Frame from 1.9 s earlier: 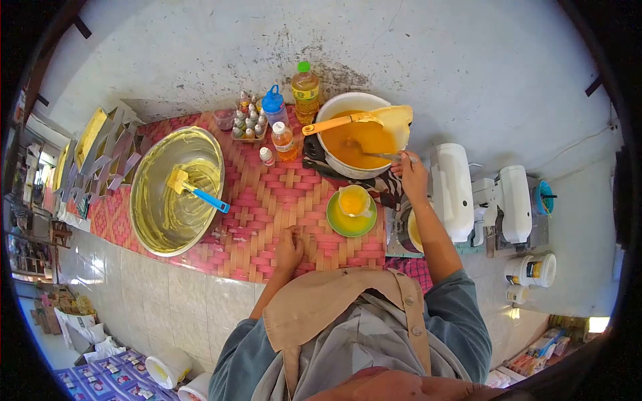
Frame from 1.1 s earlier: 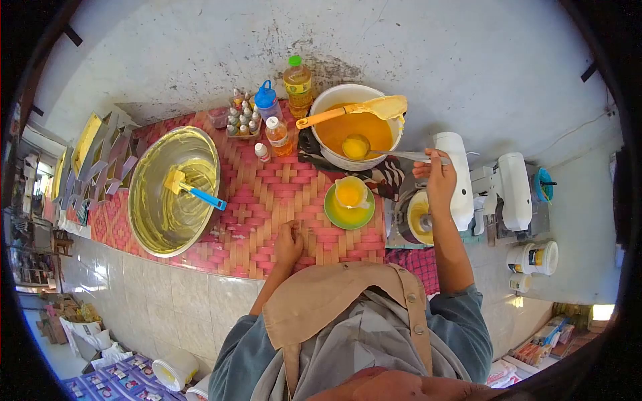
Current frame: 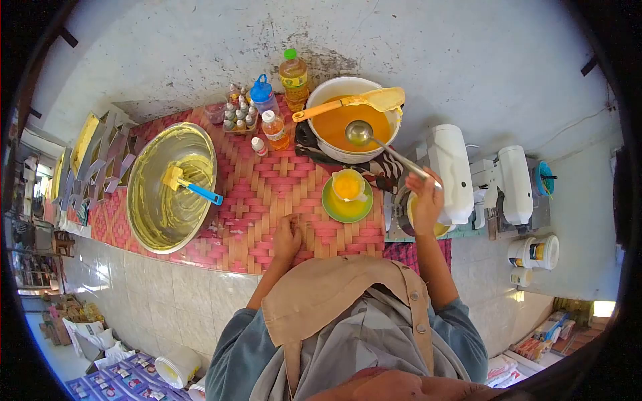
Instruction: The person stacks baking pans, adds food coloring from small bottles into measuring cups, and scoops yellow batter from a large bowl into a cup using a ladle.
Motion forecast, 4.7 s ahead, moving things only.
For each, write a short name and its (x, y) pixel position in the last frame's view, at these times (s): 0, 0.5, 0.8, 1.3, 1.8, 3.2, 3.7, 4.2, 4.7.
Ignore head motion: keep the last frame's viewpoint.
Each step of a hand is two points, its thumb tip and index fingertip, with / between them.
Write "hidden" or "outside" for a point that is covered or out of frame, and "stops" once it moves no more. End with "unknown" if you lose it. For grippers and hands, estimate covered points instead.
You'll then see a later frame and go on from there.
metal ladle: (389, 150) (371, 138) stops
clear plastic measuring cup: (348, 186) (348, 186) (346, 185) (362, 183) (408, 221) (437, 234) (436, 238) (441, 242) (355, 196)
left hand: (297, 226)/(294, 217) (317, 221)/(317, 208) (328, 221)/(324, 205) (331, 219)/(325, 204) (331, 218)/(319, 199) (322, 210)/(312, 199) (321, 209)/(314, 199) (315, 208)/(307, 197) (271, 152)/(263, 135)
right hand: (431, 179)/(422, 170) (379, 178)/(379, 175) (365, 198)/(363, 195) (375, 200)/(371, 202) (417, 237)/(414, 239) (427, 225)/(427, 227) (434, 243)/(436, 243) (436, 259)/(436, 256) (370, 215)/(372, 210)

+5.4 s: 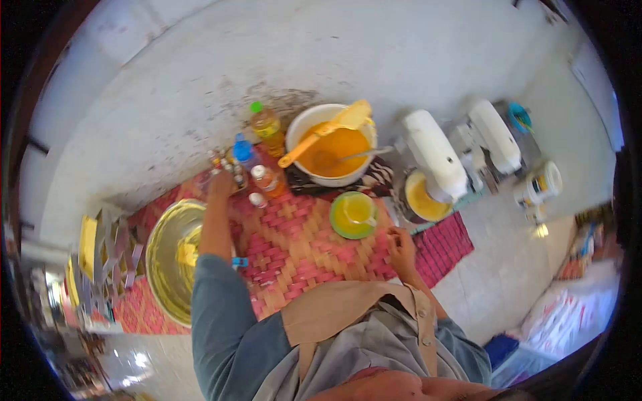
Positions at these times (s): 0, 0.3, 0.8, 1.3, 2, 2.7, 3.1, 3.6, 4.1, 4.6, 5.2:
small yellow food coloring bottle: hidden (288, 227) (402, 261) (422, 251) (439, 211) (439, 189) stops
small white bottle cap: hidden (274, 220) (388, 253) (411, 247) (376, 249) (323, 254) stops
left hand: (231, 183)/(228, 181) (276, 224)/(274, 217) (394, 253)/(387, 250) (412, 249)/(411, 244) (374, 243)/(376, 255) (320, 253)/(325, 256) (322, 252)/(327, 256) stops
right hand: (388, 237)/(390, 230) (377, 249)/(370, 247) (401, 250)/(387, 260) (421, 248)/(414, 245) (439, 213)/(436, 207) (438, 191)/(443, 188) stops

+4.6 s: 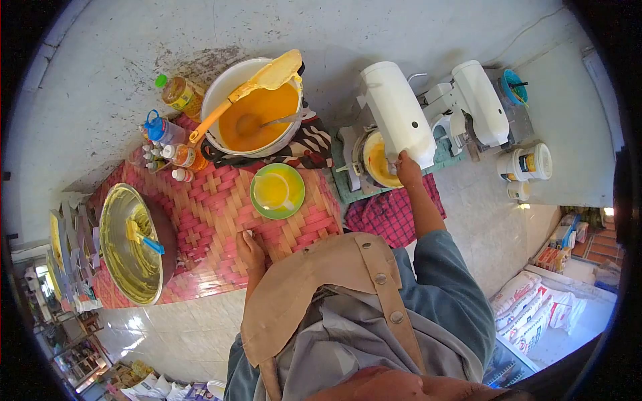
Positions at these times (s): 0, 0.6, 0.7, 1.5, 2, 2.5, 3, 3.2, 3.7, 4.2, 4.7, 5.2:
small yellow food coloring bottle: (397, 158) (396, 159) (396, 158) (394, 161) (364, 180) (310, 223) stops
small white bottle cap: (249, 234) (248, 233) (248, 234) (252, 233) (252, 232) (244, 231) (242, 270) (242, 285) (209, 267) (216, 259) stops
left hand: (245, 232)/(251, 235) (245, 232)/(251, 235) (244, 232)/(251, 235) (247, 230)/(250, 234) (250, 230)/(253, 234) (239, 232)/(246, 231) (256, 292)/(261, 294) (243, 286)/(247, 287) (214, 266)/(207, 264) (220, 261)/(210, 258) (217, 262)/(211, 259) (214, 262)/(211, 259)
right hand: (397, 162)/(402, 157) (397, 161)/(401, 157) (396, 161)/(400, 157) (391, 162)/(400, 159) (361, 187)/(366, 179) (308, 227)/(312, 215) stops

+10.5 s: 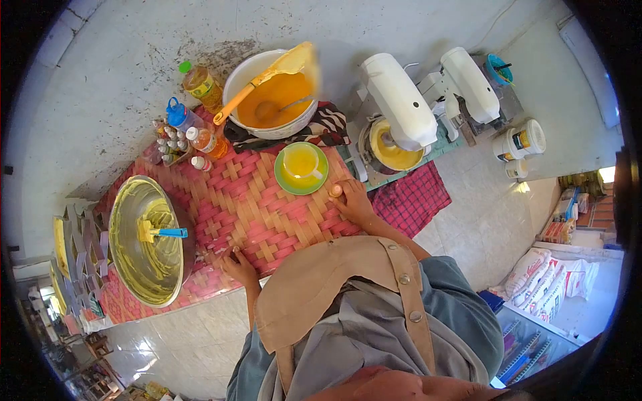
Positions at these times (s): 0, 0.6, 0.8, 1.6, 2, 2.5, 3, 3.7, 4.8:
small yellow food coloring bottle: (336, 190) (336, 191) (336, 190) (413, 157) (414, 141) (413, 143) (413, 142) (413, 141) (394, 141)
right hand: (333, 199)/(339, 184) (333, 199)/(339, 185) (334, 199)/(339, 185) (407, 156)/(415, 154) (411, 142)/(420, 140) (410, 145)/(418, 141) (409, 142)/(417, 141) (410, 140)/(417, 140) (392, 142)/(397, 141)

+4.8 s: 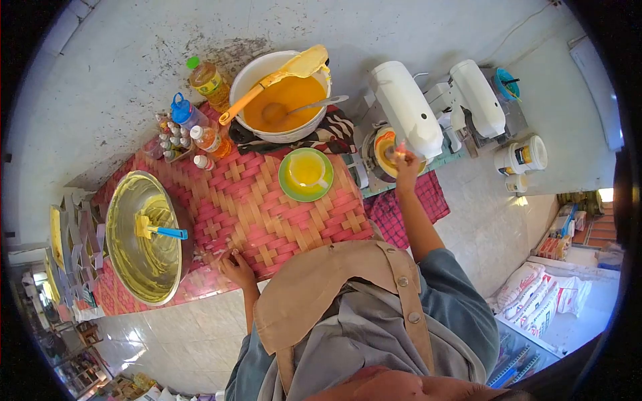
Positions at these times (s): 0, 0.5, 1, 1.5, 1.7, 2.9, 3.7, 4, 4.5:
small yellow food coloring bottle: (400, 152) (334, 211) (334, 209) (335, 209) (335, 210) (334, 209) (333, 208) (338, 204) (405, 185)
left hand: (235, 251)/(232, 251) (235, 251)/(232, 251) (235, 252)/(233, 252) (235, 252)/(230, 252) (236, 252)/(229, 253) (237, 252)/(223, 254) (235, 257)/(225, 255) (235, 256)/(227, 253) (243, 261)/(237, 256)
right hand: (398, 154)/(403, 153) (332, 217)/(333, 203) (333, 218)/(334, 202) (331, 217)/(334, 201) (330, 217)/(335, 202) (331, 217)/(335, 202) (329, 217)/(334, 201) (335, 211)/(340, 194) (402, 181)/(405, 181)

